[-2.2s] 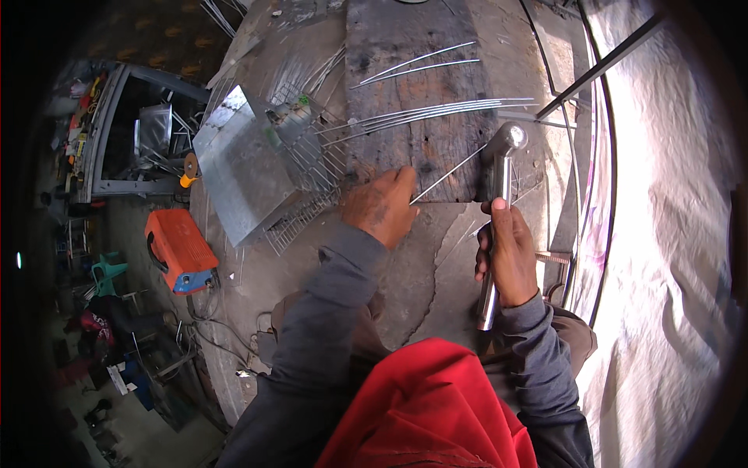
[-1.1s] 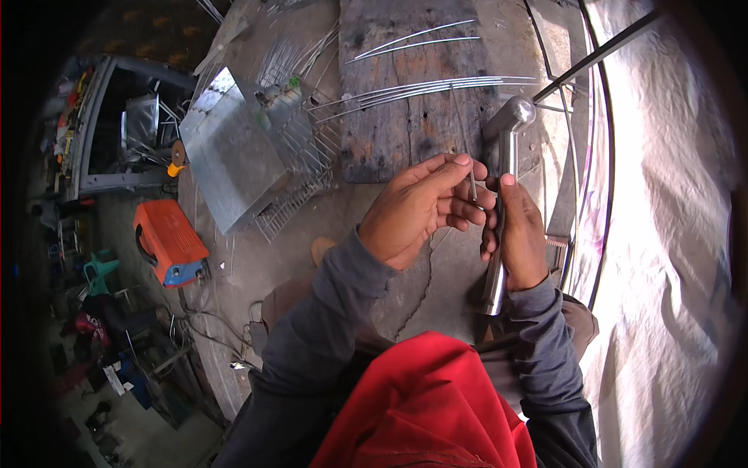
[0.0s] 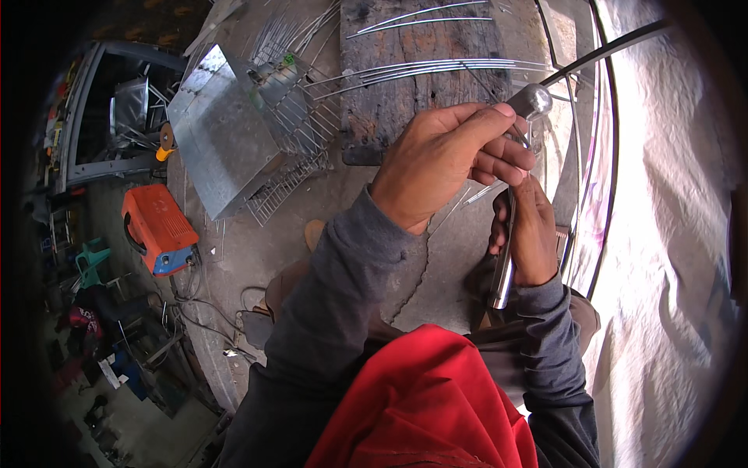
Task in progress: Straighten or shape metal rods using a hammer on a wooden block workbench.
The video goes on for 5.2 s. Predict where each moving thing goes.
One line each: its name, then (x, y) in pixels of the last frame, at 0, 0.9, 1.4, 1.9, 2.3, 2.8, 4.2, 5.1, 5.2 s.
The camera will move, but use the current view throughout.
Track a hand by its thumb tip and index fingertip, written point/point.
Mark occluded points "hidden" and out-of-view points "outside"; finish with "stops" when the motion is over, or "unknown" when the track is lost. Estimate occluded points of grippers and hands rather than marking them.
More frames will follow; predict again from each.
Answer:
short thin metal rod: (496, 101) (491, 126) (495, 121) (496, 123) (499, 124) (488, 124) (503, 133) (474, 143) (477, 144)
left hand: (503, 107)/(520, 132) (475, 114)/(518, 150) (468, 99)/(527, 146) (485, 118)/(528, 148) (489, 121)/(522, 150) (480, 120)/(518, 153) (490, 139)/(516, 165) (461, 142)/(486, 163) (463, 145)/(488, 161)

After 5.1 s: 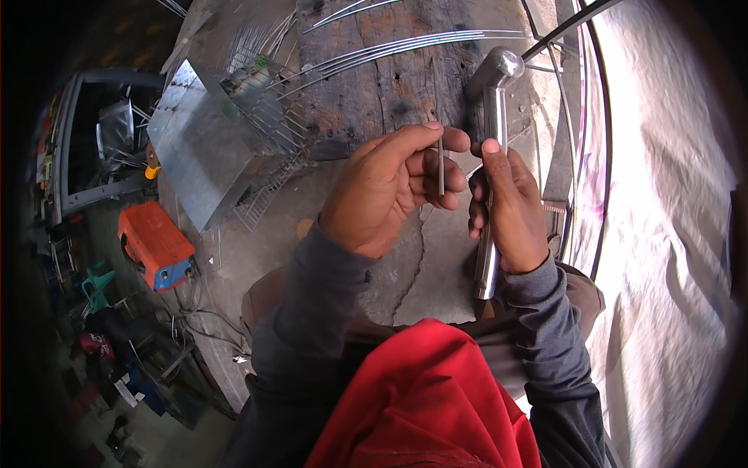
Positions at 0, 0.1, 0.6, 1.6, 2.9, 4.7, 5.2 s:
steel hammer with metal handle: (494, 138) (495, 137) (498, 134) (471, 123) (467, 110) (474, 124) (477, 134)
short thin metal rod: (438, 121) (442, 121) (448, 138) (448, 145) (447, 140) stops
left hand: (423, 121)/(454, 141) (426, 124)/(456, 138) (459, 172)/(462, 181) (449, 182)/(449, 191) (451, 178)/(450, 187) stops
right hand: (491, 138)/(481, 171) (491, 139)/(481, 171) (498, 135)/(479, 165) (469, 133)/(454, 155) (465, 124)/(456, 150) (470, 138)/(456, 167) (475, 147)/(457, 171)

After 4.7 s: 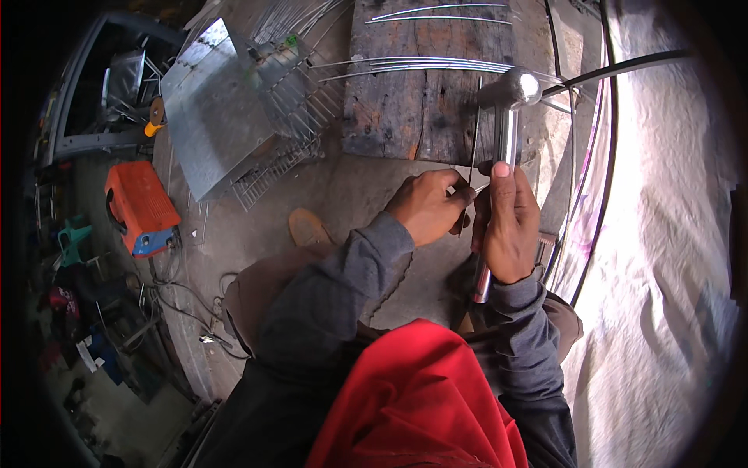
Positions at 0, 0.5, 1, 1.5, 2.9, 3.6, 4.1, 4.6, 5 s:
steel hammer with metal handle: (506, 152) (506, 162) (523, 159) (502, 165) (531, 168) (528, 170) stops
short thin metal rod: (472, 158) (471, 157) (472, 155) (471, 154) (518, 116) (529, 113) stops
left hand: (466, 196)/(462, 203) (468, 193)/(462, 202) (469, 194)/(465, 201) (469, 191)/(462, 198) (526, 160)/(517, 117) (541, 153)/(516, 98) (546, 160)/(522, 99) (562, 161)/(525, 109) (547, 159)/(528, 109)
right hand: (501, 165)/(480, 188) (504, 174)/(480, 192) (524, 173)/(492, 182) (500, 175)/(481, 198) (543, 165)/(504, 177) (536, 168)/(501, 179) unknown

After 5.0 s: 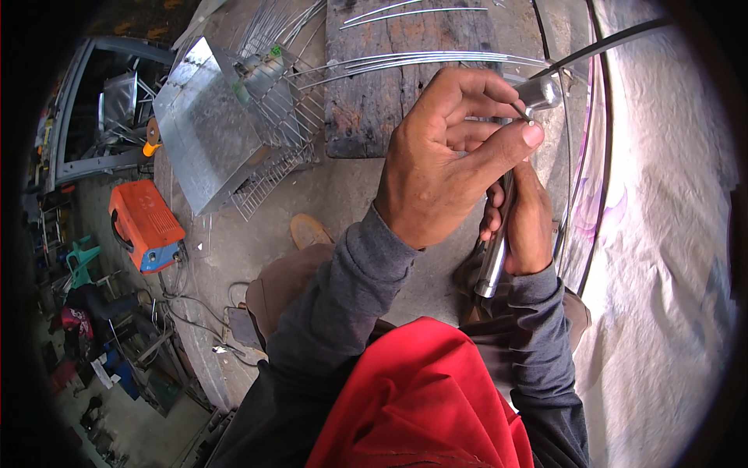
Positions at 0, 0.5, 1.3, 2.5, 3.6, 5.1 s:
short thin metal rod: (503, 95) (501, 94) (420, 60) (462, 146) (500, 98) (459, 115)
left hand: (526, 142)/(501, 92) (524, 136)/(506, 93) (441, 118)/(433, 100) (466, 205)/(451, 213) (488, 98)/(513, 125) (466, 155)/(457, 170)

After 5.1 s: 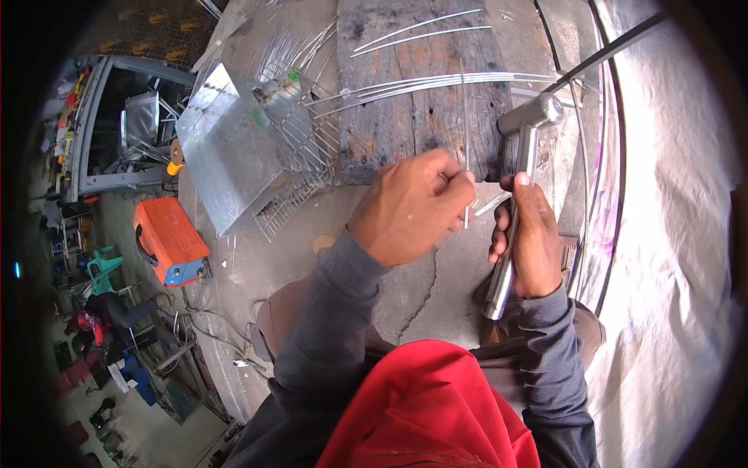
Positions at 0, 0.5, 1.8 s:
short thin metal rod: (465, 140) (409, 72) (404, 55)
left hand: (473, 180)/(466, 194) (352, 96)/(345, 91) (361, 85)/(354, 46)

